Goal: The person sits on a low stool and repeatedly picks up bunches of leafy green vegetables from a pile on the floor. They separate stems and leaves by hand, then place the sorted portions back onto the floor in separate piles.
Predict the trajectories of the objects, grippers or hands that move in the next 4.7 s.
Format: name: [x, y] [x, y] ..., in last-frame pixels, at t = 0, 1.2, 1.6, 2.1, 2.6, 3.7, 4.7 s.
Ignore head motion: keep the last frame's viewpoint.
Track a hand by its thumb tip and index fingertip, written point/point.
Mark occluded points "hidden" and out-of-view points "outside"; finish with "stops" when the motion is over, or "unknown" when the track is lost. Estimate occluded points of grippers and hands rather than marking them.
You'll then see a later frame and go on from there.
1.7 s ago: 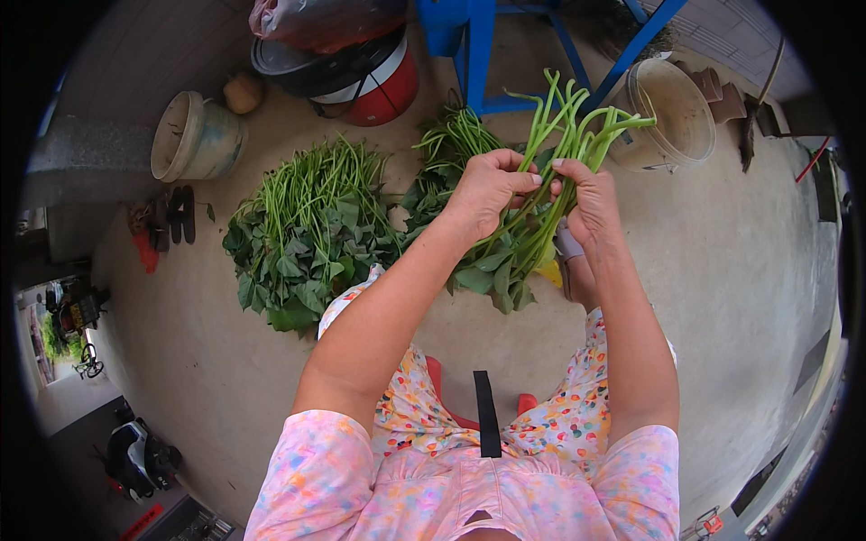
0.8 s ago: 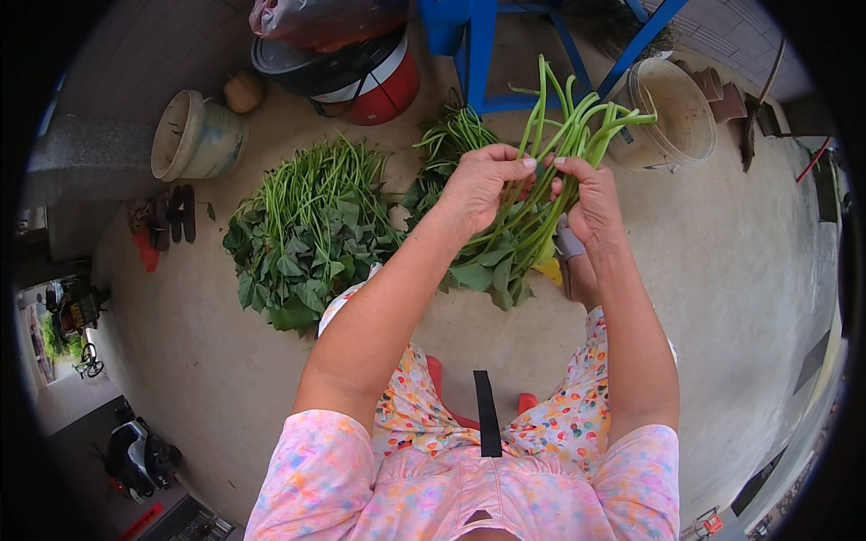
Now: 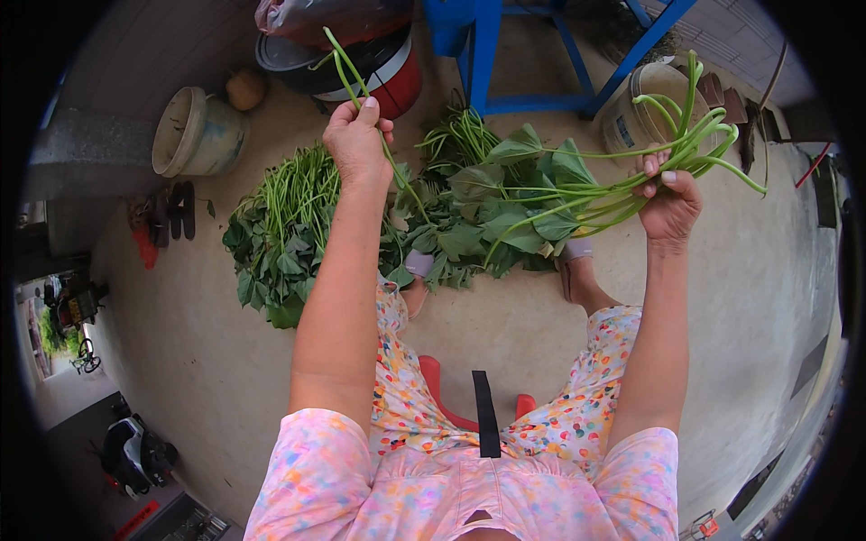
bunch of leafy green stems: [609, 200] [607, 206] [601, 207] [565, 218] [548, 219] [598, 214] [604, 224]
pair of leafy green stems: [384, 146] [425, 148] [441, 157] [489, 168] [529, 179] hidden hidden
left hand: [372, 96]/[370, 100] [419, 93]/[420, 96] [445, 102]/[445, 106] [503, 130]/[500, 133] [549, 165]/[537, 173] [463, 116]/[468, 126] [461, 108]/[464, 118]
right hand: [669, 177]/[663, 159] [690, 165]/[669, 149] [667, 148]/[652, 155] [581, 150]/[581, 151] [552, 151]/[553, 157] [646, 144]/[639, 148] [667, 155]/[661, 161]

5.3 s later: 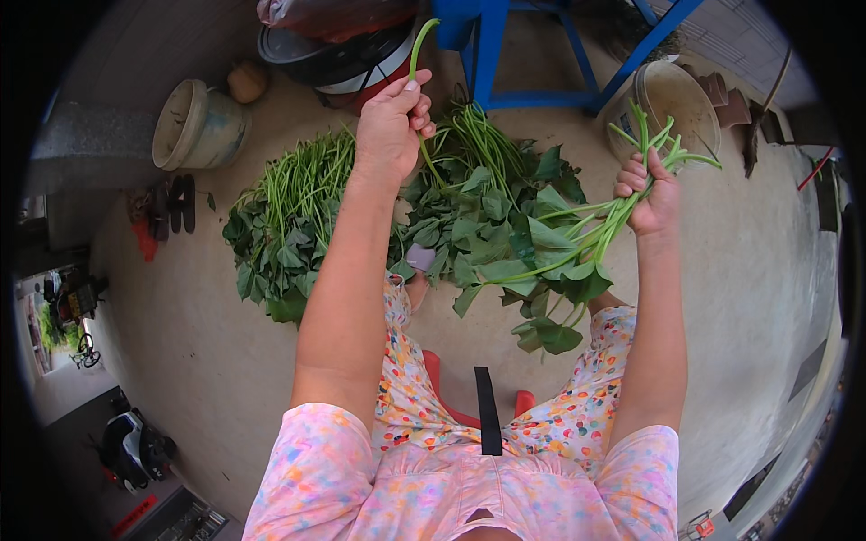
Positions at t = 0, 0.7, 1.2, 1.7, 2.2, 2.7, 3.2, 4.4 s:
bunch of leafy green stems: [602, 223] [591, 229] [583, 233] [544, 233] [530, 221] [529, 236] [483, 223] [497, 188]
single leafy green stem: [424, 146] [410, 168] [417, 167] [522, 182] hidden hidden hidden hidden
left hand: [416, 81]/[430, 78] [379, 88]/[391, 90] [412, 95]/[414, 95] [531, 157]/[530, 156] [532, 155]/[531, 159] [569, 208]/[557, 201] [480, 174]/[477, 179] [329, 234]/[330, 231]
right hand: [652, 148]/[640, 156] [635, 150]/[625, 161] [621, 151]/[612, 164] [549, 160]/[547, 178] [539, 156]/[528, 161] [546, 161]/[536, 178] [546, 168]/[540, 172] [527, 155]/[522, 156]

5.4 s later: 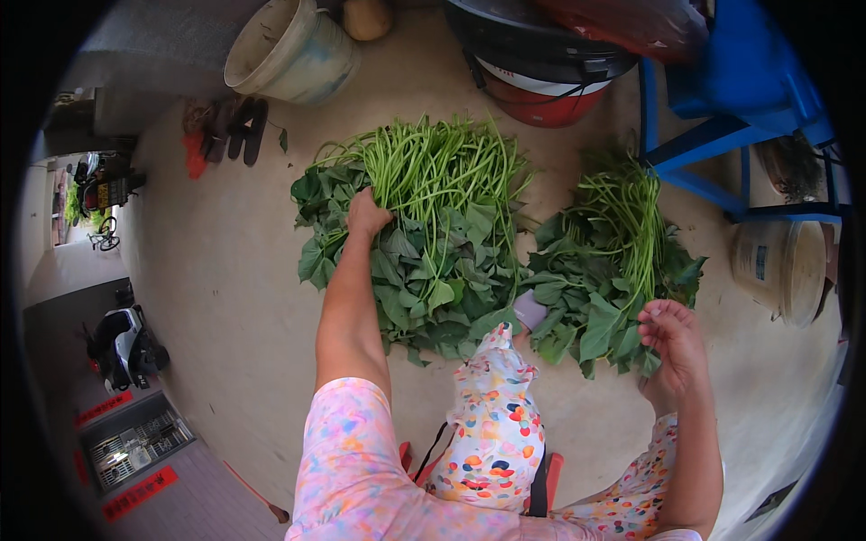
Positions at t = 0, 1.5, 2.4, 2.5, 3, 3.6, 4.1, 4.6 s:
bunch of leafy green stems: [379, 206] [684, 311] [710, 393] [705, 393] [699, 364] [688, 383] [681, 364] [643, 280]
few long leafy green stems: hidden hidden hidden hidden hidden hidden [723, 365] [755, 379]
left hand: [391, 215]/[374, 189] [728, 264]/[718, 254] [738, 361]/[728, 370] [739, 350]/[730, 363] [732, 326]/[723, 329] [719, 366]/[717, 346] [713, 332]/[709, 325] [677, 211]/[667, 208]
right hand: [655, 308]/[650, 308] [739, 314]/[727, 308] [758, 341]/[723, 362] [759, 339]/[723, 359] [756, 334]/[747, 329] [724, 330]/[726, 328] [750, 334]/[740, 336] [801, 366]/[796, 361]

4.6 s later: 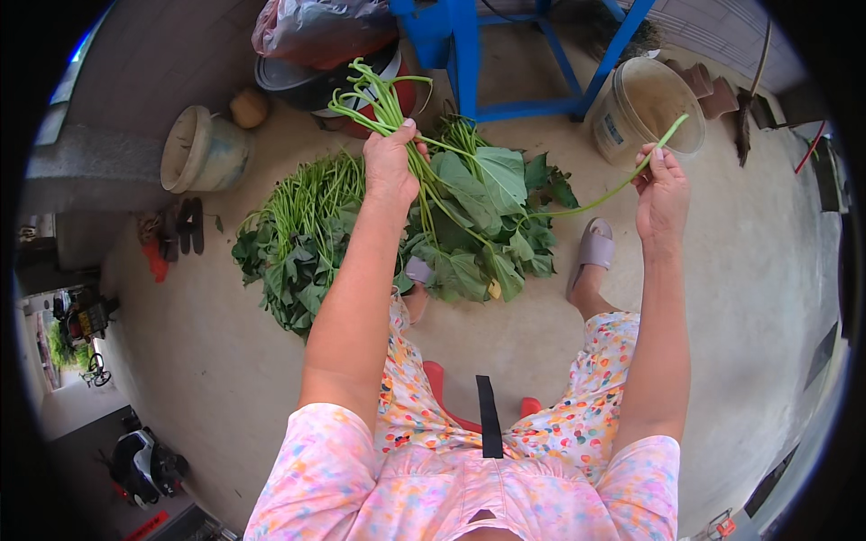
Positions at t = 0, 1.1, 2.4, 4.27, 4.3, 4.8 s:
bunch of leafy green stems: [422, 179] [449, 187] [520, 222] [503, 202] [499, 200] [472, 194]
few long leafy green stems: [609, 193] [606, 226] [587, 209] [602, 224] [604, 225] [613, 223]
left hand: [412, 122]/[407, 125] [464, 137]/[460, 134] [555, 227]/[543, 207] [534, 195]/[526, 193] [530, 189]/[522, 189] [501, 158]/[494, 162]
right hand: [656, 148]/[643, 148] [662, 165]/[653, 166] [557, 167]/[567, 172] [610, 165]/[610, 166] [613, 165]/[613, 167] [624, 158]/[622, 160]

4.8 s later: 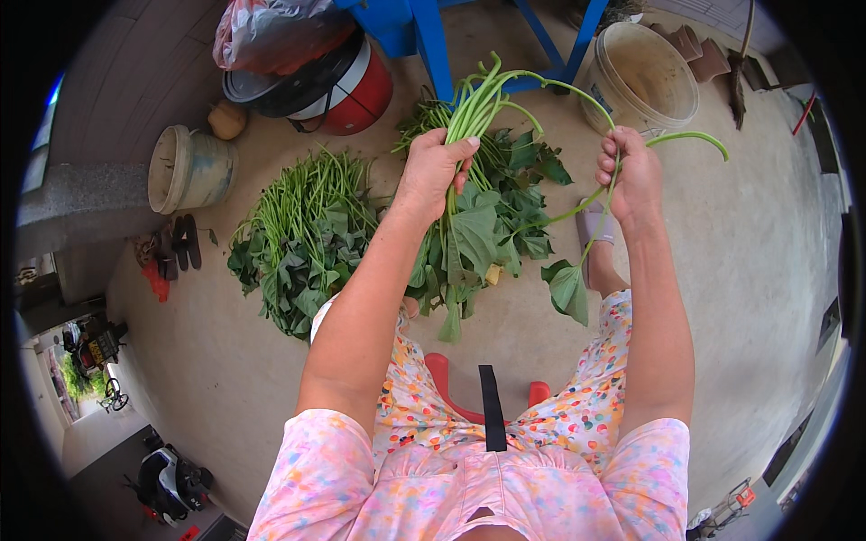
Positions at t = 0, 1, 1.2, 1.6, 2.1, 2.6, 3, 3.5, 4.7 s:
bunch of leafy green stems: [453, 183] [453, 186] [431, 176] [442, 180] [414, 181] [402, 189] [409, 184] [453, 197] [428, 182]
few long leafy green stems: [606, 200] [610, 205] [613, 203] [604, 204] [620, 204] [630, 212] [624, 210] [579, 206] [598, 195]
left hand: [479, 142]/[473, 147] [480, 151]/[474, 153] [455, 136]/[450, 140] [464, 136]/[460, 140] [418, 117]/[415, 125] [404, 119]/[399, 128] [412, 119]/[412, 131] [456, 140]/[457, 141] [434, 125]/[429, 128]
right hand: [613, 130]/[611, 132] [631, 139]/[628, 138] [629, 135]/[625, 137] [613, 135]/[610, 138] [624, 135]/[618, 136] [628, 132]/[617, 132] [615, 137]/[610, 143] [565, 140]/[558, 147] [595, 134]/[600, 141]

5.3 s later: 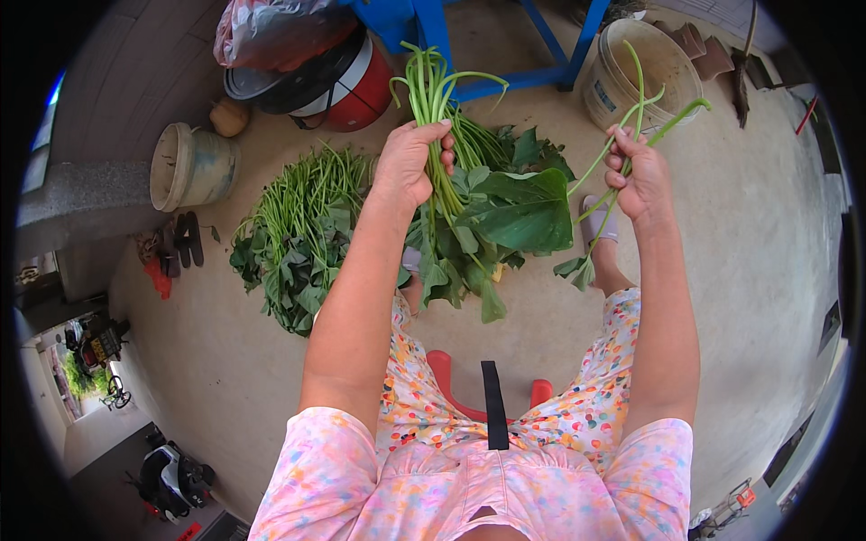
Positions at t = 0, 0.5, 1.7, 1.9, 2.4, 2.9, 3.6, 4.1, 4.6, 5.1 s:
bunch of leafy green stems: [440, 179] [455, 183] [502, 196] [502, 193] [467, 182] [415, 175] [435, 181] [443, 187] [479, 190] [507, 202]
few long leafy green stems: [609, 183] [595, 184] [549, 186] [553, 184] [578, 177] [626, 170] [627, 194] [625, 182] [583, 183] [556, 184]
left hand: [447, 122]/[443, 126] [450, 123]/[461, 128] [524, 166]/[523, 156] [521, 163]/[520, 153] [477, 134]/[476, 135] [403, 113]/[400, 119] [440, 122]/[436, 127] [451, 128]/[446, 130] [488, 139]/[492, 137] [535, 175]/[534, 165]
right hand: [616, 127]/[615, 131] [598, 126]/[596, 136] [520, 147]/[526, 157] [526, 148]/[531, 157] [565, 129]/[562, 132] [631, 124]/[625, 123] [654, 123]/[645, 119] [636, 123]/[629, 127] [566, 132]/[563, 137] [527, 140]/[538, 151]

